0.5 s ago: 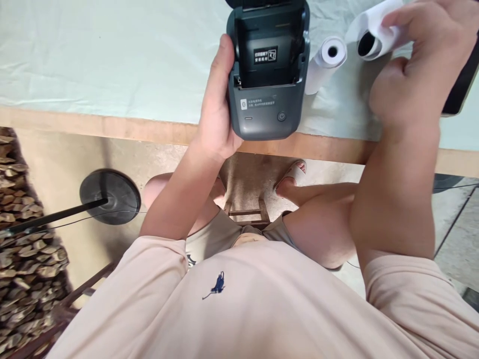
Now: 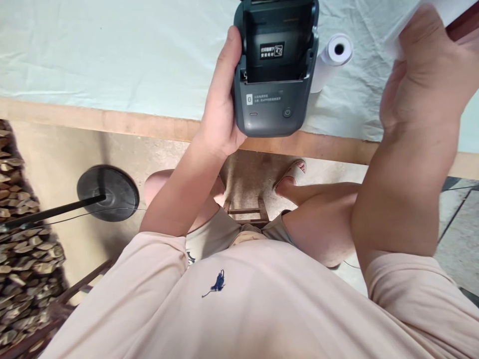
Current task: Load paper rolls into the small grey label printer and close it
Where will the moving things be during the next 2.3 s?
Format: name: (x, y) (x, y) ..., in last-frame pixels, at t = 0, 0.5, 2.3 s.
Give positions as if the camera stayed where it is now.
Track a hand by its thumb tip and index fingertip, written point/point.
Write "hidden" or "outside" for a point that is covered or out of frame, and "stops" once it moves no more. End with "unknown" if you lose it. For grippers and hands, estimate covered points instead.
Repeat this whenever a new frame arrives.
white paper roll with wide black core: (389, 30) (407, 20) (262, 121)
left hand: (236, 26)/(303, 31) (247, 30)/(306, 39) (259, 69)/(278, 39)

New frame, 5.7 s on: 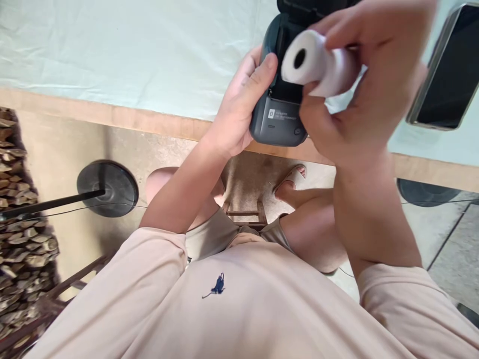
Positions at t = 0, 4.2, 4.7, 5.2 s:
small grey label printer: (284, 88) (292, 83) stops
white paper roll with narrow core: (320, 64) (357, 71) stops
white paper roll with wide black core: hidden (402, 54) (386, 53) (356, 51)
left hand: (271, 54)/(298, 61) (264, 40)/(310, 42) (264, 46)/(309, 24) (267, 50)/(305, 56)
right hand: (318, 85)/(326, 45) outside unknown

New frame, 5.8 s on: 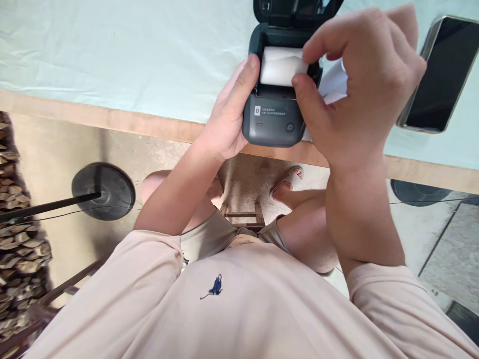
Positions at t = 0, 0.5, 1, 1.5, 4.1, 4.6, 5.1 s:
small grey label printer: (281, 86) (284, 80) (293, 88) (279, 80) (289, 85) stops
white paper roll with narrow core: (333, 80) (333, 80) (333, 80) (333, 80) (333, 80) (361, 41) hidden
white paper roll with wide black core: (284, 66) (286, 76) (292, 98) (266, 123) (391, 62) hidden hidden
left hand: (255, 56)/(291, 54) (267, 69)/(291, 37) (271, 118)/(290, 57) (261, 84)/(276, 67) (259, 55)/(290, 64) stops
right hand: (303, 79)/(307, 71) (307, 93)/(294, 93) unknown

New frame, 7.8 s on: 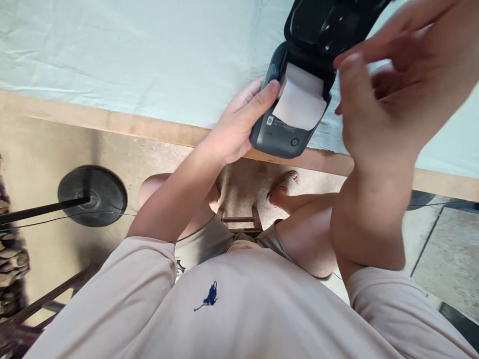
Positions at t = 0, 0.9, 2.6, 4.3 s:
small grey label printer: (293, 100) (281, 83) (287, 90) (289, 93)
white paper roll with narrow core: (302, 94) (376, 61) hidden (345, 76)
white paper roll with wide black core: hidden hidden (332, 62) (281, 124)
left hand: (280, 80)/(296, 92) (255, 59)/(293, 62) (275, 75)/(286, 77) (253, 68)/(275, 86)
right hand: (348, 66)/(348, 55) (385, 54)/(377, 41) (326, 91)/(339, 20) (322, 91)/(341, 14)

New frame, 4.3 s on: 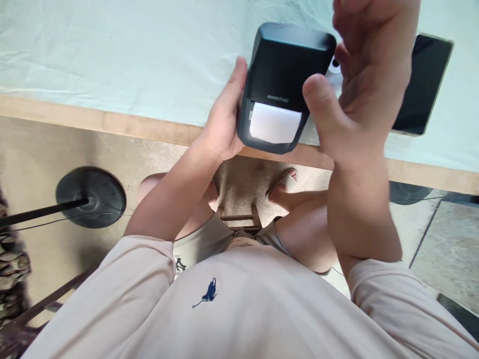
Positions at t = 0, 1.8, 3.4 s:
white paper roll with wide black core: (275, 122) hidden (354, 79)
left hand: (246, 65)/(269, 83) (267, 78)/(279, 83) (269, 80)/(293, 79)

